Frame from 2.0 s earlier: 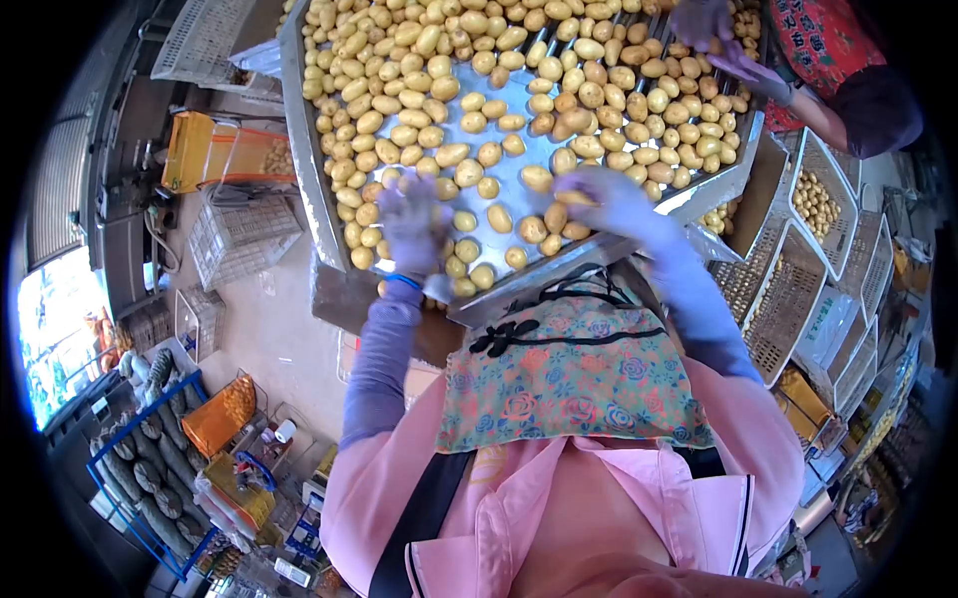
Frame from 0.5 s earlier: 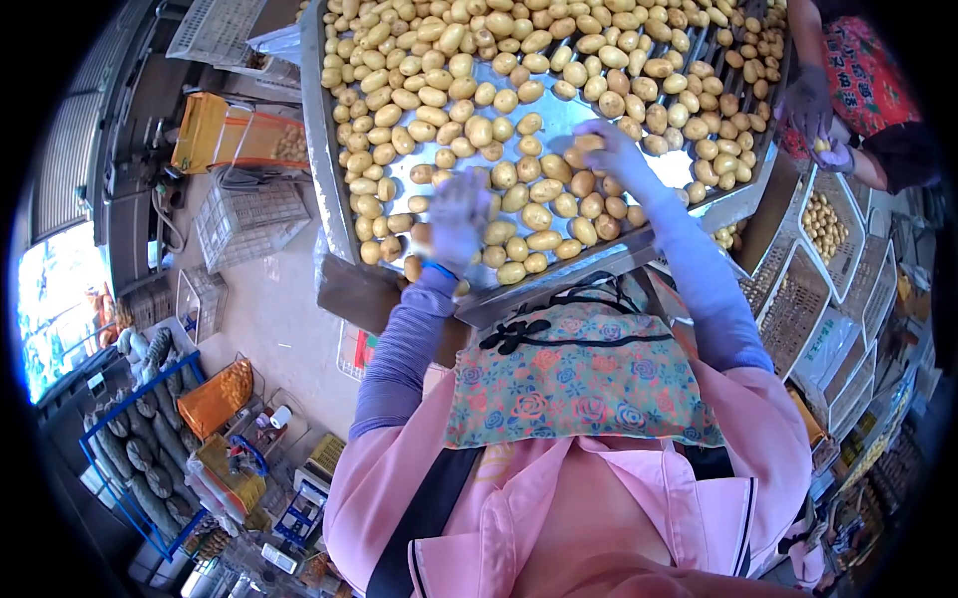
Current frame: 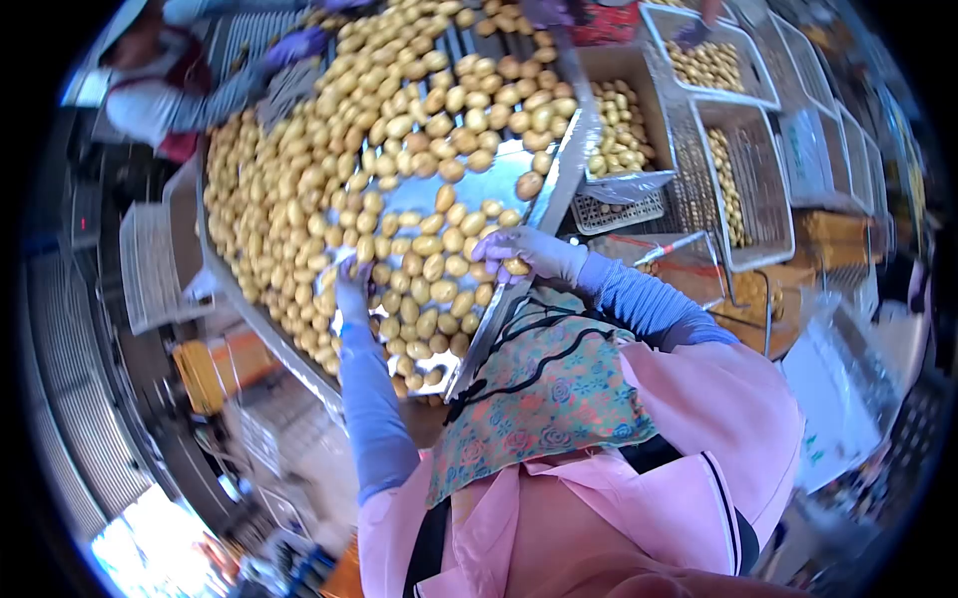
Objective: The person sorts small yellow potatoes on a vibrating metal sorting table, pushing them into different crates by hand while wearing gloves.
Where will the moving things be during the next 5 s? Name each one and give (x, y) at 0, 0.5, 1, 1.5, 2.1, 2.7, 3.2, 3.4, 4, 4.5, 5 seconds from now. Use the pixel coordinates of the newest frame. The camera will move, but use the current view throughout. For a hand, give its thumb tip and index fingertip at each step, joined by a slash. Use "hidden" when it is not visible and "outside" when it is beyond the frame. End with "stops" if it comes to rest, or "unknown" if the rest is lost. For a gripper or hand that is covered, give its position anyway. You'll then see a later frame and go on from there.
small yellow potato: (516, 266) (695, 215) hidden hidden hidden hidden hidden hidden hidden hidden hidden
small yellow potato: hidden hidden hidden hidden hidden hidden (478, 188) (701, 19) hidden hidden hidden
small brownish yellow potato: hidden hidden hidden hidden hidden hidden hidden (492, 166) (492, 166) (494, 167) (752, 28)
left hand: (365, 257)/(355, 250) (478, 261)/(449, 228) (471, 311)/(441, 278) (464, 303)/(430, 272) (425, 241)/(388, 220) (459, 328)/(418, 306) (405, 265)/(378, 246) (387, 205)/(379, 185) (497, 269)/(480, 233) (429, 273)/(385, 266) (358, 300)/(324, 306)
right hand: (486, 255)/(476, 254) (710, 190)/(691, 172) (671, 225)/(669, 220) (503, 229)/(473, 199) (484, 151)/(468, 121) (423, 256)/(406, 229) (467, 209)/(462, 178) (686, 33)/(718, 27) (640, 184)/(633, 176) (489, 180)/(483, 156) (731, 41)/(755, 34)

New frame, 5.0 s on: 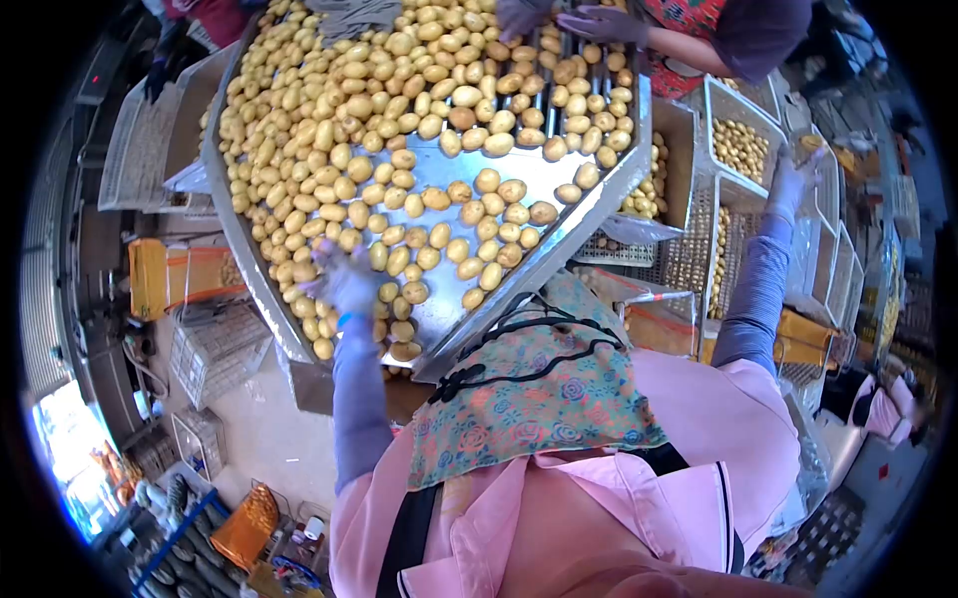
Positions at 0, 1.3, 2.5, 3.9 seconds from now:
left hand: (356, 248)/(319, 242) (442, 207)/(413, 179) (517, 272)/(516, 234) (410, 209)/(373, 193)
right hand: (790, 147)/(810, 150) (465, 138)/(461, 104) (711, 172)/(688, 161) (640, 125)/(649, 95)

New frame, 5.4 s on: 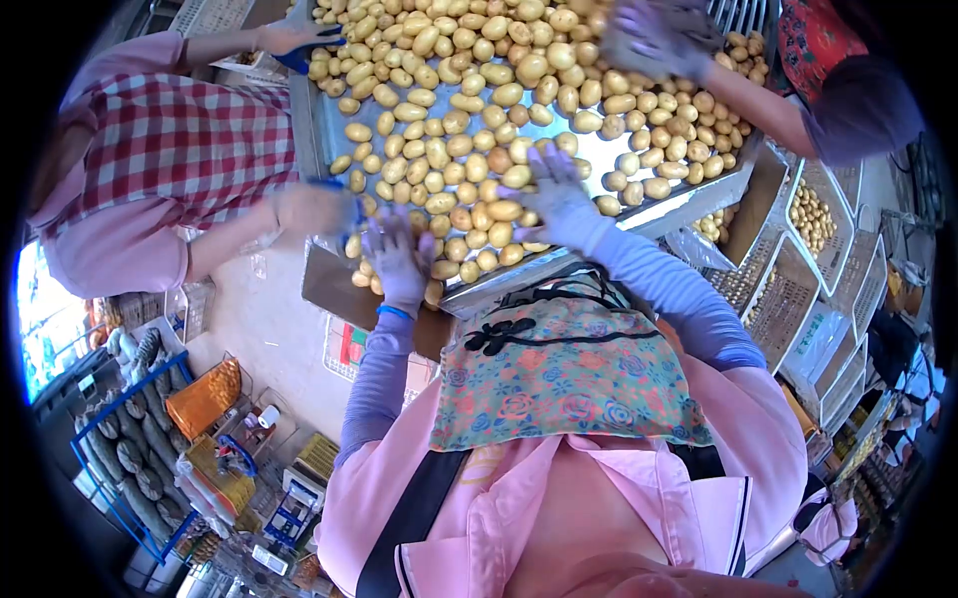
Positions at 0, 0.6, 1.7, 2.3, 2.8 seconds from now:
left hand: (448, 247)/(432, 212) (501, 176)/(463, 145) (435, 231)/(425, 199) (600, 240)/(606, 201) (549, 203)/(551, 175)
right hand: (533, 227)/(520, 184) (552, 221)/(530, 199) (490, 261)/(462, 242) (622, 224)/(617, 198) (596, 212)/(599, 172)

